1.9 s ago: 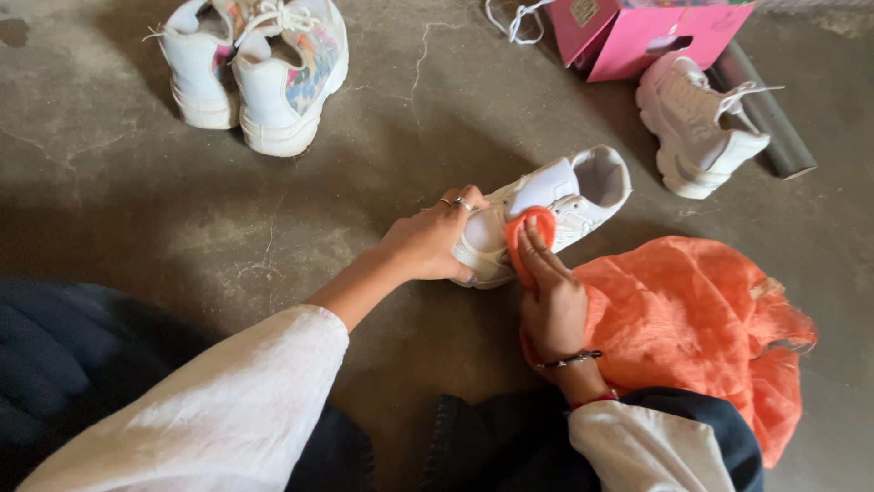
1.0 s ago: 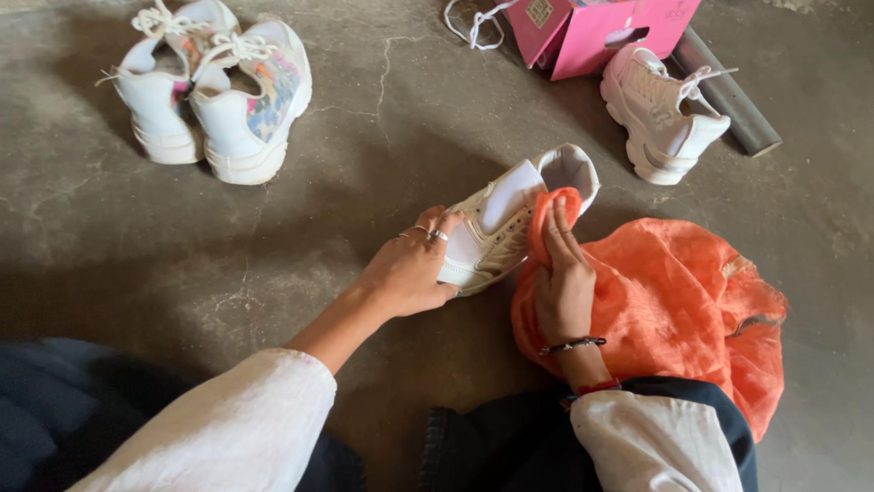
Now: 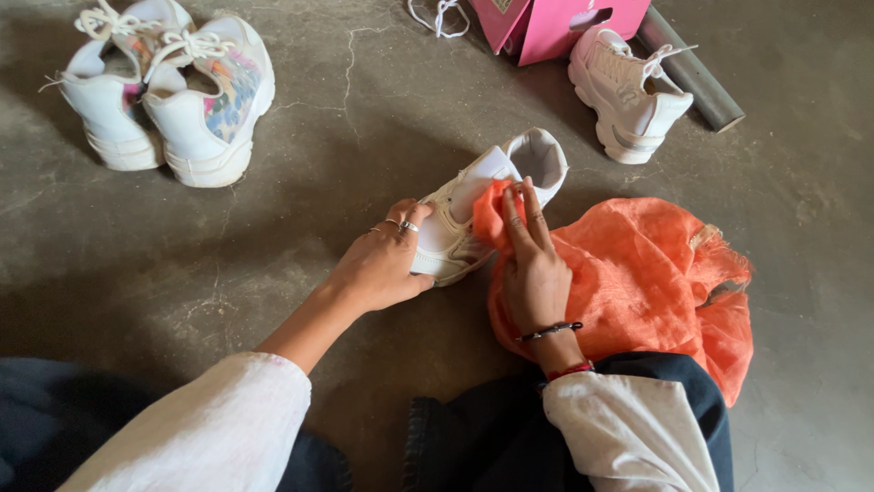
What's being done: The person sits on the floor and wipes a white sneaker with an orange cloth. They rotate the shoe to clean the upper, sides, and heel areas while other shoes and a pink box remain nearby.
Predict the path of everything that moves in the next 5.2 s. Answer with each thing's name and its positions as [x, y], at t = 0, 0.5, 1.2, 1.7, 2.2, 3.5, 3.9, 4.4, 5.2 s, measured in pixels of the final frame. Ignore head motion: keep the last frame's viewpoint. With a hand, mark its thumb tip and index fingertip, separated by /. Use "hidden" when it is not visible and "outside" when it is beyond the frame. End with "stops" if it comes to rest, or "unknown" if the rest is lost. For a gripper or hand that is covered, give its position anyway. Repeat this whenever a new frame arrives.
white unlaced sneaker: [485, 205] [493, 199] [490, 200] [491, 202] [495, 196] [495, 201] [491, 194] [490, 204] [506, 193]
orange cloth: [635, 284] [628, 288] [633, 285] [645, 289] [617, 285] [624, 286] [600, 288] [612, 283] [625, 271]
left hand: [429, 278]/[425, 209] [425, 280]/[420, 207] [428, 274]/[425, 203] [431, 271]/[430, 204] [433, 273]/[431, 200] [440, 266]/[434, 198] [429, 275]/[425, 200] [435, 271]/[438, 204] [449, 271]/[445, 201]
right hand: [512, 248]/[504, 189] [474, 275]/[438, 228] [511, 250]/[495, 210] [559, 244]/[552, 192] [494, 263]/[484, 230] [511, 248]/[510, 231] [485, 275]/[481, 243] [540, 230]/[551, 199] [517, 244]/[513, 212]

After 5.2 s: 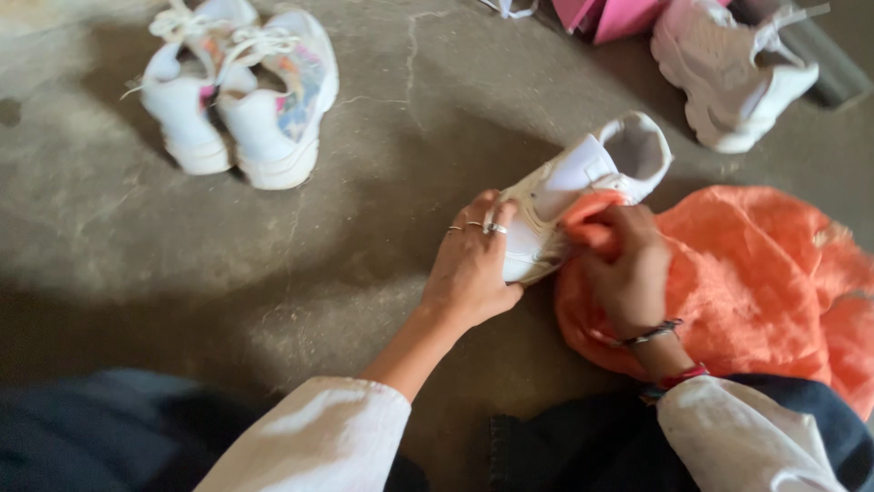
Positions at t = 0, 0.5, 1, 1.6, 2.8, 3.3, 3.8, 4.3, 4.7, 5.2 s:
white unlaced sneaker: [579, 191] [582, 202] [574, 203] [578, 201] [578, 213] [570, 217] [575, 216] [578, 227] [574, 223] [575, 219]
orange cloth: [731, 284] [750, 296] [737, 282] [738, 284] [757, 299] [751, 296] [750, 296] [758, 311] [737, 293] [733, 302]
left hand: [512, 278]/[509, 203] [510, 281]/[512, 206] [511, 281]/[510, 206] [510, 283]/[512, 205] [508, 288]/[509, 211] [502, 295]/[506, 215] [501, 294]/[507, 213] [503, 299]/[511, 218] [502, 295]/[507, 214] [501, 291]/[507, 213]
right hand: [591, 250]/[588, 214] [564, 283]/[561, 264] [596, 233]/[610, 213] [553, 264]/[554, 247] [646, 227]/[668, 220] [569, 253]/[584, 227] [549, 281]/[548, 258] [673, 254]/[690, 241] [662, 243]/[669, 210] [609, 277]/[609, 251]

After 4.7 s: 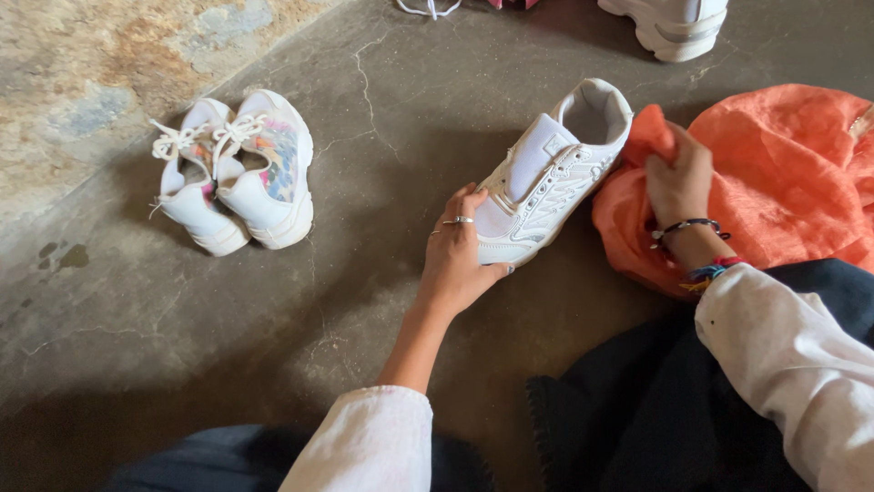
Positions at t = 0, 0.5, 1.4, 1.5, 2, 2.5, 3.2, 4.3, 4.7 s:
white unlaced sneaker: [549, 175] [548, 170] [551, 164] [551, 165] [546, 163] [550, 150] stops
orange cloth: [754, 178] [751, 189] [744, 179] [746, 180] [708, 194] [725, 177] [741, 167] [744, 173] [726, 174]
left hand: [509, 265]/[481, 191] [506, 262]/[481, 190] [512, 259]/[484, 185] [512, 259]/[484, 185] [506, 252]/[481, 181] [514, 236]/[510, 218] [508, 253]/[493, 176] [505, 252]/[491, 181] [497, 250]/[492, 179]
right hand: [657, 156]/[652, 121] [615, 209]/[607, 184] [616, 166]/[637, 132] [606, 176]/[623, 144] [539, 297]/[517, 268] [559, 236]/[535, 221] [586, 211]/[608, 175] [585, 208]/[595, 179] [542, 244]/[535, 219]

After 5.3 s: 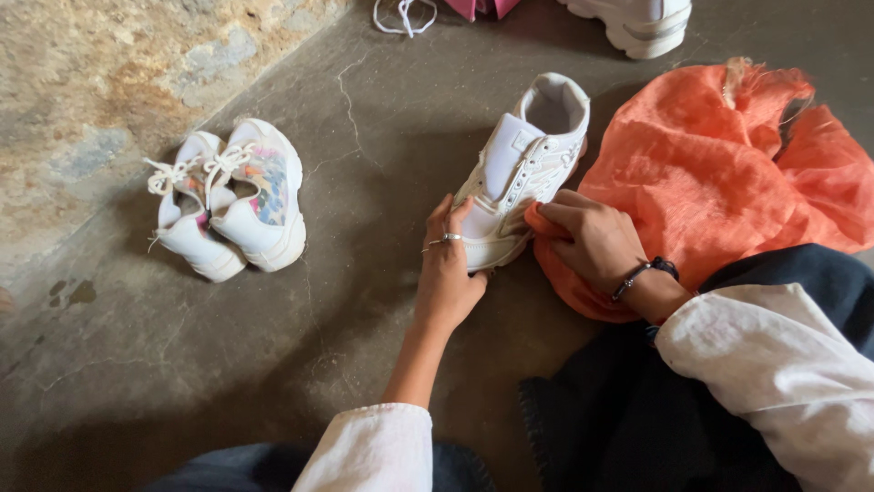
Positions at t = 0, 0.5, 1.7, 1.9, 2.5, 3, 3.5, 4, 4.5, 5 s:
white unlaced sneaker: [523, 169] [519, 170] [519, 172] [518, 171] [520, 174] [520, 171] [471, 176] [474, 182] stops
orange cloth: [710, 175] [696, 176] [698, 171] [681, 170] [698, 174] [679, 180] [692, 183] [696, 180] [689, 175] [688, 177]
left hand: [485, 267]/[467, 196] [483, 267]/[465, 197] [486, 265]/[464, 198] [483, 266]/[464, 199] [485, 267]/[466, 197] [478, 264]/[464, 198] [508, 269]/[472, 222] [496, 247]/[464, 205] [497, 245]/[467, 206] [503, 247]/[466, 203]
right hand: [559, 236]/[543, 210] [543, 256]/[526, 238] [570, 236]/[552, 220] [549, 250]/[532, 237] [573, 226]/[564, 208] [514, 268]/[511, 248] [539, 225]/[536, 198] [536, 235]/[532, 194] [555, 222]/[550, 182] [560, 231]/[529, 196]

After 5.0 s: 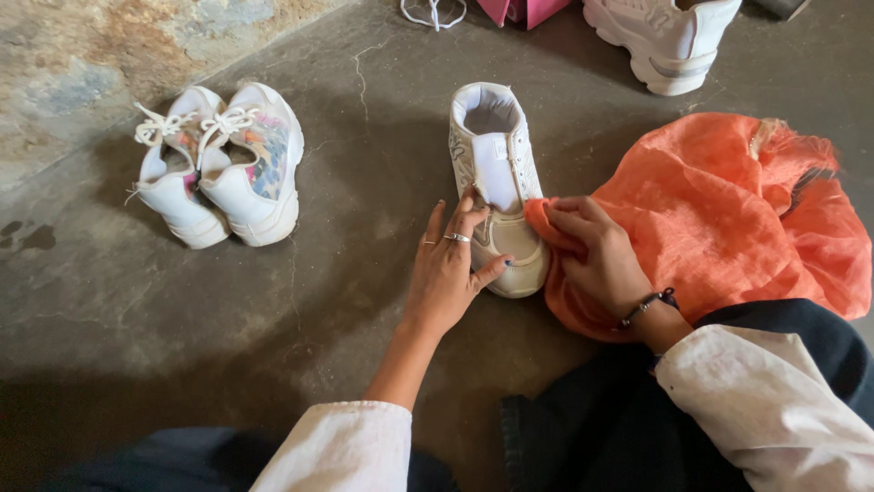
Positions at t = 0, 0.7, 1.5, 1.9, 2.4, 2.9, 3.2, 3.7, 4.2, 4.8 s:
orange cloth: [710, 219] [710, 219] [716, 224] [729, 234] [688, 231] [704, 231] [682, 236] [692, 228] [704, 221] [688, 226]
left hand: [512, 259]/[480, 208] [514, 256]/[484, 210] [514, 255]/[482, 205] [516, 270]/[482, 207] [516, 272]/[475, 194] [521, 271]/[474, 188] [508, 283]/[473, 188] [506, 275]/[484, 190] [511, 287]/[484, 194] [500, 273]/[481, 195]
right hand: [571, 252]/[547, 212] [578, 218]/[576, 175] [567, 234]/[541, 196] [587, 270]/[547, 222] [532, 259]/[492, 217] [566, 259]/[536, 231] [538, 288]/[496, 262] [547, 291]/[503, 278] [611, 245]/[578, 214] [541, 301]/[520, 274]

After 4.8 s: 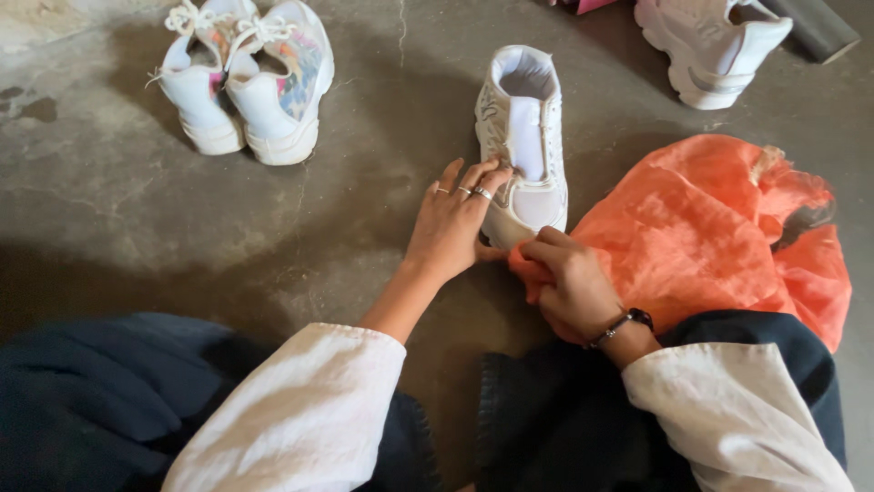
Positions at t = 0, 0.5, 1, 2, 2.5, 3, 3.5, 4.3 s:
white unlaced sneaker: [523, 150] [524, 152] [526, 164] [501, 193] [492, 196] [486, 194] [509, 185] [480, 188]
orange cloth: [699, 235] [701, 239] [732, 240] [737, 239] [733, 246] [754, 263] [759, 246] [742, 241]
left hand: [505, 252]/[506, 169] [507, 249]/[507, 173] [497, 155]/[520, 90] [488, 169]/[464, 174] [470, 175]/[451, 180] [463, 173]/[441, 175] [495, 172]/[463, 184] [503, 223]/[494, 173]
right hand: [541, 284]/[526, 254] [538, 274]/[521, 240] [559, 276]/[543, 256] [585, 239]/[582, 198] [583, 242]/[580, 194] [582, 252]/[578, 211] [560, 237]/[561, 195] [564, 242]/[559, 201]

